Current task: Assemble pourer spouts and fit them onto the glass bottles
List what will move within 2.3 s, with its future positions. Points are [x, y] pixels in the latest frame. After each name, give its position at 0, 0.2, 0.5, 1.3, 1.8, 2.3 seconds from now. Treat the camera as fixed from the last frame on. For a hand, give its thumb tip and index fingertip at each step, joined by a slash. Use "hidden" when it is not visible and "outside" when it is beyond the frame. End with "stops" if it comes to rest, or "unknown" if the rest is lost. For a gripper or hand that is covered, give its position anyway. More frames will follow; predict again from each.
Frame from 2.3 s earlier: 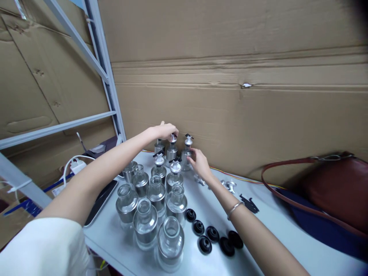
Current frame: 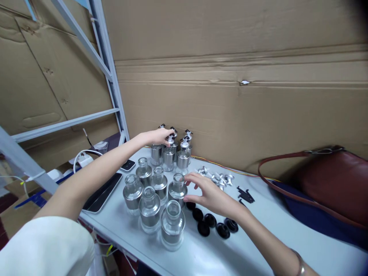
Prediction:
glass bottle with pourer spout: [170, 155] [172, 147] stops
open glass bottle with steel sleeve: [144, 172] [144, 172] [145, 175] [151, 162] [152, 156] [152, 156]
open glass bottle with steel sleeve: [159, 183] [159, 183] [159, 183] [165, 166] [166, 163] [166, 163]
open glass bottle with steel sleeve: [178, 190] [178, 187] [178, 184] [180, 166] stops
open glass bottle with steel sleeve: [133, 193] [133, 193] [133, 193] [133, 193] [134, 203] [139, 185]
open glass bottle with steel sleeve: [150, 209] [150, 209] [150, 209] [150, 209] [149, 212] [156, 187]
open glass bottle with steel sleeve: [173, 225] [173, 225] [173, 225] [173, 225] [174, 208] [175, 186]
left hand: [169, 146]/[174, 138] [170, 143]/[168, 135] [157, 180]/[159, 168] [164, 156]/[164, 147] [155, 206]/[155, 189] [160, 186]/[156, 172]
right hand: [182, 198]/[180, 186] [185, 191]/[181, 182] [180, 191]/[181, 180] [184, 175]/[183, 165] [173, 213]/[170, 185] [178, 185]/[177, 170]

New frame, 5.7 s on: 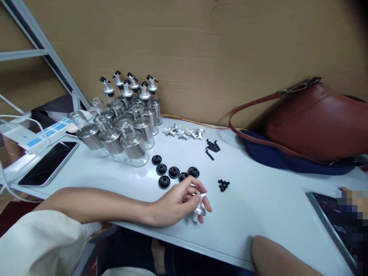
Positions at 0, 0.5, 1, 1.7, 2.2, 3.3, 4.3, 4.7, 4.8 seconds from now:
silver pourer spout body: [198, 207] [202, 201] [195, 194] [195, 194] [194, 190] [191, 188] [191, 182] stops
small black spout tip: hidden hidden hidden [215, 174] [208, 164] [201, 183] [205, 181] stops
left hand: [207, 193]/[201, 192] [208, 191]/[200, 190] [203, 182]/[199, 188] [203, 182]/[199, 189] [201, 178]/[197, 185] [204, 198]/[193, 178] [203, 189]/[196, 177] [202, 184]/[194, 184] [204, 187]/[194, 185]

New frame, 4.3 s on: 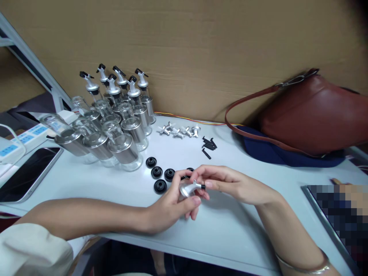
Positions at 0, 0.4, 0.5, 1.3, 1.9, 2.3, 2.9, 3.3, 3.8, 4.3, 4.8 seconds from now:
silver pourer spout body: [189, 188] [190, 186] [190, 189] [191, 188] [190, 186] [190, 186] [198, 198] [225, 186] [215, 173] [215, 173] [206, 177]
small black spout tip: hidden [217, 169] [217, 169] [219, 172] [220, 177] hidden hidden hidden hidden hidden hidden
black ribbed stopper: [180, 179] [180, 179] [180, 179] [180, 179] [180, 179] [180, 179] [180, 179] [180, 179] [189, 195] [202, 217] [188, 173]
left hand: [202, 197]/[194, 180] [201, 191]/[191, 189] [203, 195]/[191, 190] [205, 194]/[194, 190] [203, 193]/[191, 187] [204, 193]/[192, 188] [214, 217]/[199, 197] [185, 199]/[194, 197] [177, 178]/[177, 185] [197, 198]/[191, 209] [183, 164]/[180, 175]
right hand: [202, 184]/[194, 185] [209, 158]/[203, 162] [217, 155]/[216, 157] [221, 170]/[217, 174] [217, 173]/[217, 177] [200, 179]/[200, 182] [203, 196]/[203, 190] [219, 177]/[220, 178] [215, 165]/[216, 168] [218, 164]/[218, 167] [204, 184]/[217, 178]

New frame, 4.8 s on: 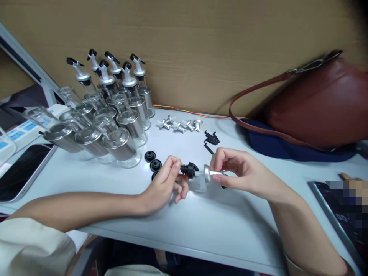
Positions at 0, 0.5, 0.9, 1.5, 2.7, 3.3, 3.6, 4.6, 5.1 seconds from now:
silver pourer spout body: [209, 174] [203, 171] [199, 171] [197, 167] [198, 175] [196, 176] [198, 181] [197, 182] [197, 169]
black ribbed stopper: [189, 170] [189, 172] [187, 171] [187, 166] [189, 176] [186, 177] [189, 181] [187, 180] [192, 174]
left hand: [185, 161]/[181, 172] [184, 163]/[181, 174] [182, 161]/[179, 172] [191, 170]/[180, 163] [197, 184]/[185, 178] [195, 179]/[183, 177] [197, 188]/[186, 182] [197, 185]/[181, 181] [188, 179]/[183, 174]
right hand: [207, 182]/[221, 175] [201, 180]/[210, 172] [197, 176]/[202, 173] [197, 173]/[203, 171] [195, 180]/[206, 181] [194, 180]/[202, 181] [196, 184]/[207, 187] [193, 185]/[204, 189] [197, 165]/[194, 175]

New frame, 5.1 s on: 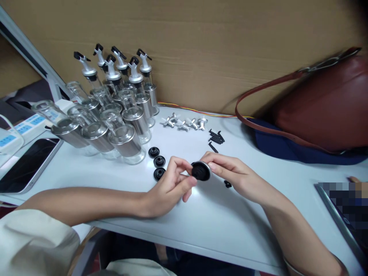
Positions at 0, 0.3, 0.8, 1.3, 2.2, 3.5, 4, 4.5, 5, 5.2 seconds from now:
silver pourer spout body: [204, 167] [199, 165] [197, 166] [197, 168] [196, 175] [198, 167] [201, 172] [202, 175] [200, 172] [199, 171]
small black spout tip: hidden hidden hidden hidden hidden [190, 156] [197, 160] [203, 165] [196, 160] [195, 158]
black ribbed stopper: [200, 172] [197, 169] [196, 172] [197, 176] [196, 181] [199, 177] [201, 184] [200, 188] [199, 184] [198, 182]
black spout lever: [213, 147] [213, 147] [213, 147] [213, 147] [213, 147] [213, 147] [213, 147] [212, 150] [201, 155] [201, 155]
left hand: [195, 177]/[189, 172] [197, 173]/[194, 163] [200, 177]/[190, 167] [197, 180]/[189, 172] [198, 192]/[189, 176] [203, 187]/[196, 171] [205, 193]/[199, 177] [203, 194]/[213, 187] [204, 192]/[190, 164] [203, 190]/[190, 156]
right hand: [204, 163]/[200, 173] [201, 164]/[194, 169] [197, 177]/[193, 166] [197, 183]/[199, 172] [205, 190]/[204, 184] [194, 184]/[208, 178] [221, 147]/[220, 151] [219, 154]/[219, 158] [205, 162]/[215, 165] [204, 163]/[216, 167]

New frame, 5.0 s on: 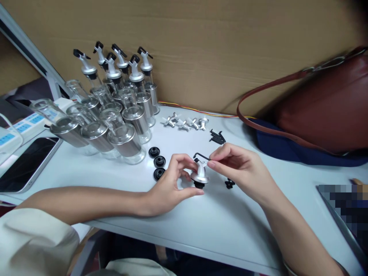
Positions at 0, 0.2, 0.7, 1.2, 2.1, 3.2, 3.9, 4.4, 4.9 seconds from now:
silver pourer spout body: [201, 173] [200, 172] [197, 165] [200, 172] [201, 172] [198, 170] [200, 167] [199, 167] [198, 171]
small black spout tip: [197, 160] [196, 159] [194, 152] [198, 159] [198, 159] [191, 160] hidden hidden hidden
black ribbed stopper: [200, 185] [199, 183] [197, 177] [199, 183] [200, 184] [198, 183] [201, 175] [199, 176] [199, 179]
black spout lever: [202, 156] [202, 157] [199, 151] [211, 156] [203, 155] [198, 160] hidden hidden hidden
left hand: [205, 193]/[191, 165] [204, 191]/[191, 157] [200, 183]/[194, 155] [203, 191]/[196, 158] [204, 193]/[200, 156] [203, 193]/[192, 159] [200, 183]/[199, 166] [199, 180]/[194, 169] [200, 182]/[188, 173]
right hand: [206, 163]/[217, 166] [205, 164]/[218, 168] [204, 166]/[207, 158] [209, 159]/[209, 159] [208, 161]/[203, 159] [202, 183]/[202, 167] [203, 170]/[203, 169] [204, 182]/[200, 171] [202, 183]/[194, 175]

